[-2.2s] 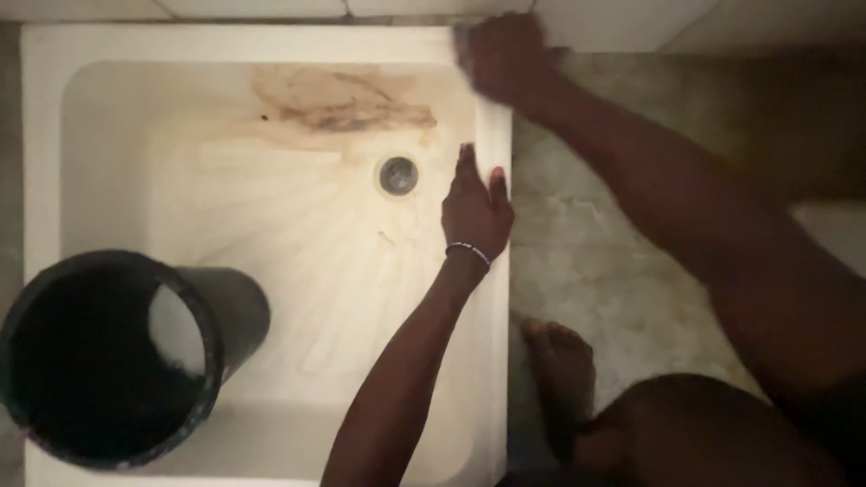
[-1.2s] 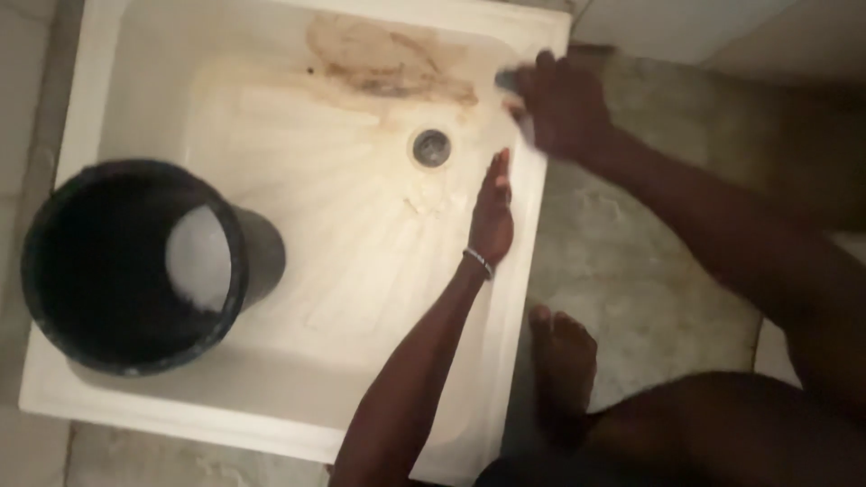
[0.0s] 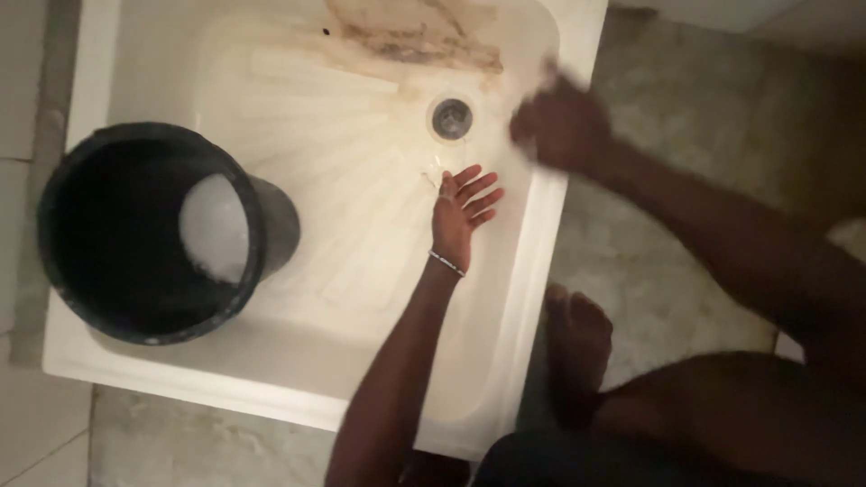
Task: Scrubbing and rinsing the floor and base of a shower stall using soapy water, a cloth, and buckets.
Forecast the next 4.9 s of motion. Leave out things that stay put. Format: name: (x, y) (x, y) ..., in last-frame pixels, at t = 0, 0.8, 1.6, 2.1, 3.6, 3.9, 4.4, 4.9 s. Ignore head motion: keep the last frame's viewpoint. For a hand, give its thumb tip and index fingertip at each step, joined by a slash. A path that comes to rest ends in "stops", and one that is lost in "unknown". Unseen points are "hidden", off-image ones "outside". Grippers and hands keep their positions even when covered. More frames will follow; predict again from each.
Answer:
grey scrubbing cloth: hidden (337, 205) (284, 217) (314, 132) (232, 182) stops
left hand: (447, 180)/(480, 177) (452, 198)/(462, 182) (414, 178)/(444, 172) (297, 190)/(335, 204) (433, 107)/(381, 70) (481, 43)/outside unknown
right hand: (529, 144)/(521, 142) (310, 189)/(246, 180) (233, 274)/(199, 219) (279, 174)/(256, 136) (446, 100)/(400, 76) (526, 106)/(497, 93) unknown

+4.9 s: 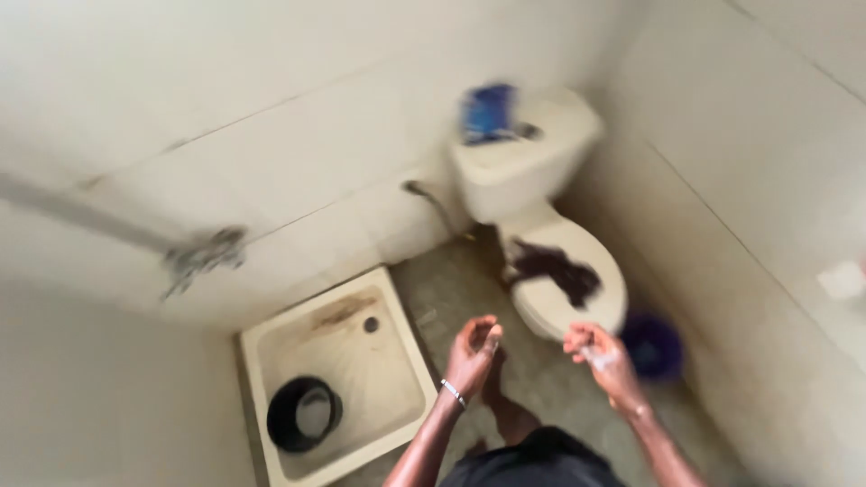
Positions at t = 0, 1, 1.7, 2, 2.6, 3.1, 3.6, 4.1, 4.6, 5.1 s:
left hand: (497, 332)/(494, 322) outside outside outside unknown
right hand: (577, 345)/(573, 326) outside outside unknown

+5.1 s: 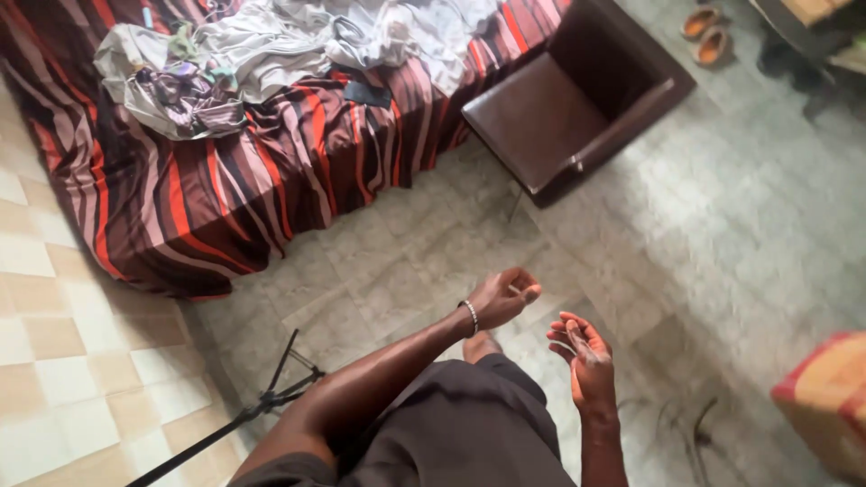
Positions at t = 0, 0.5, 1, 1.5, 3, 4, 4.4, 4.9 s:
left hand: (539, 288)/(532, 282) (469, 122)/(464, 129) (390, 64)/(391, 69) (374, 103)/(373, 107) outside outside outside outside
right hand: (574, 324)/(563, 316) (513, 122)/(503, 127) (398, 55)/(393, 65) (392, 65)/(383, 85) outside outside outside outside

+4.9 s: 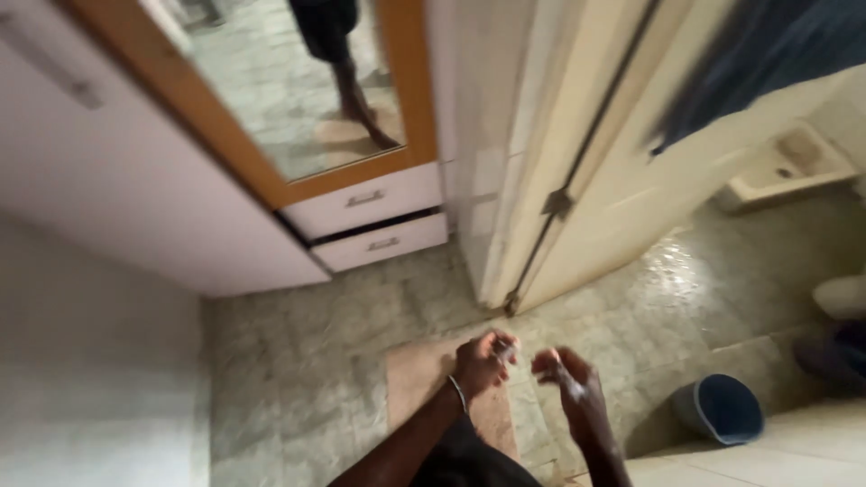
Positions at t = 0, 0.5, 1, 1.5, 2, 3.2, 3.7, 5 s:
left hand: (516, 343)/(515, 341) (674, 301)/(674, 305) (774, 273)/(764, 280) (844, 241)/(837, 249) outside outside outside (805, 343)/(797, 340)
right hand: (552, 354)/(538, 364) (721, 316)/(701, 316) (810, 338)/(787, 335) outside outside outside outside (843, 348)/(845, 359)

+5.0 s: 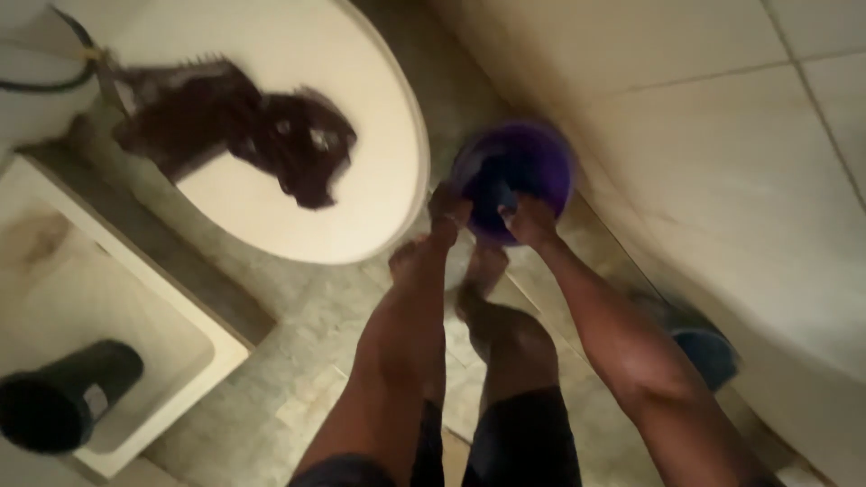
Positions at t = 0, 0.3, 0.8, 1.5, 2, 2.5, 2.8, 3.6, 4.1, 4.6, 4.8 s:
purple plastic bucket: (513, 180) (485, 215) outside outside outside outside outside outside outside outside outside
blue plastic mug: (498, 187) (486, 229) (471, 410) outside outside outside outside outside outside outside outside
left hand: (476, 208)/(465, 205) (467, 235)/(449, 215) outside outside outside outside outside outside outside outside outside
right hand: (501, 209)/(512, 191) (499, 249)/(495, 240) (484, 361)/(447, 339) outside outside outside outside outside outside outside outside

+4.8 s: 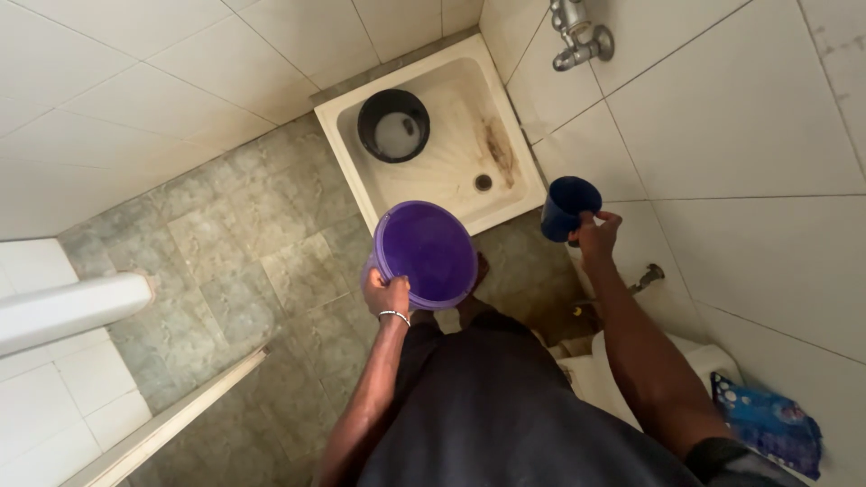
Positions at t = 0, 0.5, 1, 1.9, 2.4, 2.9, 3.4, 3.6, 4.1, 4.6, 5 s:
purple plastic bucket: (424, 256) (408, 269) (368, 301) (345, 321) (344, 311) (355, 306) (354, 318) (332, 317) (287, 281) (240, 228) (226, 178)
blue plastic mug: (570, 208) (565, 268) (475, 268) (426, 269) (367, 297) (379, 287) (377, 294) (366, 292) (368, 257) (328, 179) (316, 148)
left hand: (402, 275)/(392, 282) (385, 293)/(376, 300) (348, 329)/(340, 333) (333, 349)/(326, 353) (338, 325)/(325, 338) (349, 319)/(335, 326) (346, 322)/(330, 330) (331, 318)/(321, 323) (282, 297)/(272, 312) (232, 250)/(222, 258) (216, 197)/(199, 207)
right hand: (582, 210)/(598, 210) (573, 260)/(595, 257) (484, 269)/(495, 248) (417, 266)/(432, 248) (386, 288)/(383, 269) (366, 321)/(361, 309) (383, 296)/(380, 285) (393, 291)/(398, 281) (388, 249)/(399, 240) (333, 155)/(343, 167) (328, 145)/(343, 150)

